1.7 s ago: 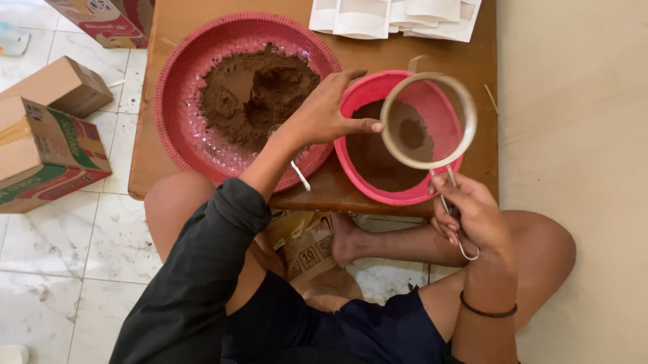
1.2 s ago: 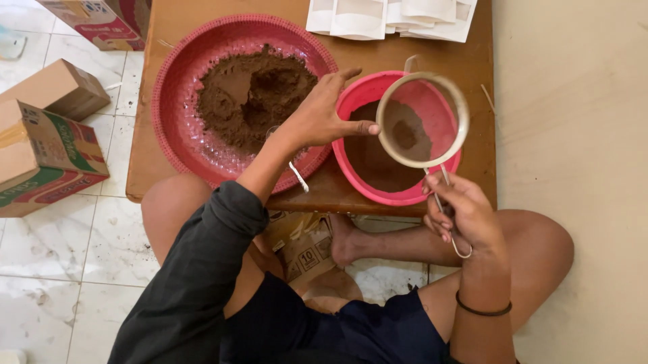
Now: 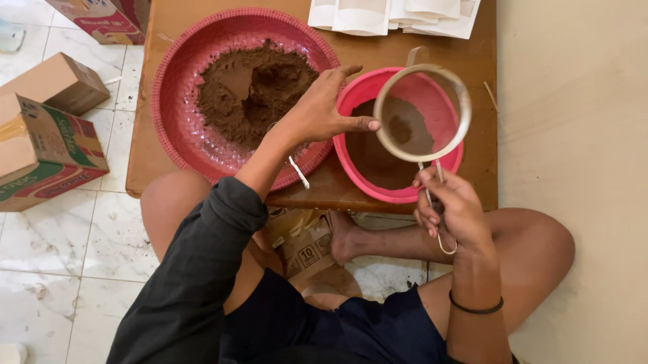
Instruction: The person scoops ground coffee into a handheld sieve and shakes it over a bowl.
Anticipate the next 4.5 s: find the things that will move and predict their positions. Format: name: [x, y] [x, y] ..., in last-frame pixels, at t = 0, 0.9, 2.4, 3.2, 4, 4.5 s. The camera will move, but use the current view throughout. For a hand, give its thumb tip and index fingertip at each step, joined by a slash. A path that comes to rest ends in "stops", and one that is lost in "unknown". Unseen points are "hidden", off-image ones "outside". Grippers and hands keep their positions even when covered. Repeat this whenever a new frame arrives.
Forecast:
metal handheld sieve: [422, 115] [423, 115] [413, 90] [417, 89] [427, 93] [427, 94]
left hand: [379, 130]/[357, 67] [377, 130]/[356, 66] [371, 107]/[339, 56] [377, 105]/[350, 57] [380, 106]/[351, 61] [380, 107]/[351, 62]
right hand: [427, 174]/[418, 186] [425, 172]/[415, 181] [412, 139]/[401, 150] [420, 142]/[411, 151] [427, 144]/[417, 154] [424, 146]/[415, 155]

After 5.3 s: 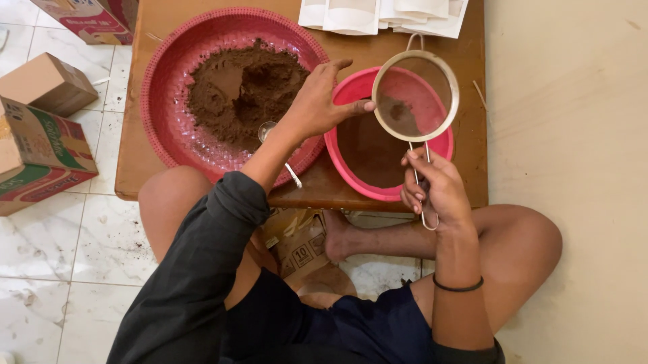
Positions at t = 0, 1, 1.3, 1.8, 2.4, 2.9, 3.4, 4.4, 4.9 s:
metal handheld sieve: [415, 99] [409, 107] [405, 111] [404, 112] [372, 115] [289, 93] [266, 88] [258, 85] [252, 100]
left hand: [374, 108]/[346, 63] [370, 119]/[342, 68] [370, 120]/[343, 68] [369, 125]/[343, 70] [334, 134]/[312, 80] [228, 68]/[200, 44] [174, 42]/[168, 34] [133, 50]/[166, 36] [153, 49]/[170, 32]
right hand: [415, 154]/[408, 163] [408, 160]/[399, 168] [401, 162]/[395, 171] [401, 164]/[396, 173] [373, 168]/[367, 174] [298, 153]/[294, 159] [293, 156]/[285, 145] [271, 156]/[275, 144] [272, 169]/[272, 154]

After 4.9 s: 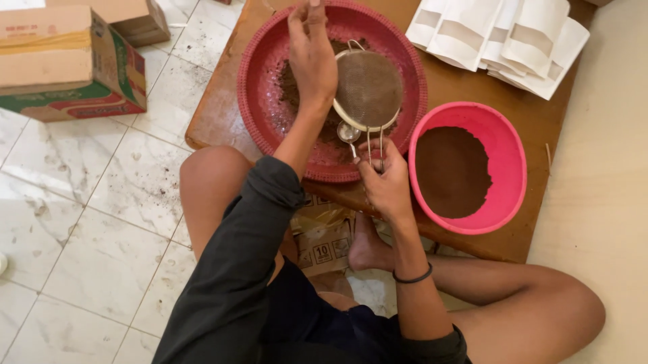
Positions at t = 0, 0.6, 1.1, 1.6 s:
metal handheld sieve: [367, 93] [389, 91] [371, 98] [366, 102]
left hand: [315, 16]/[317, 4] [320, 16]/[317, 3] [323, 14]/[321, 5] [338, 14]/[329, 5]
right hand: [359, 164]/[363, 150] [363, 157]/[368, 147] [357, 166]/[356, 158] [342, 166]/[352, 164]

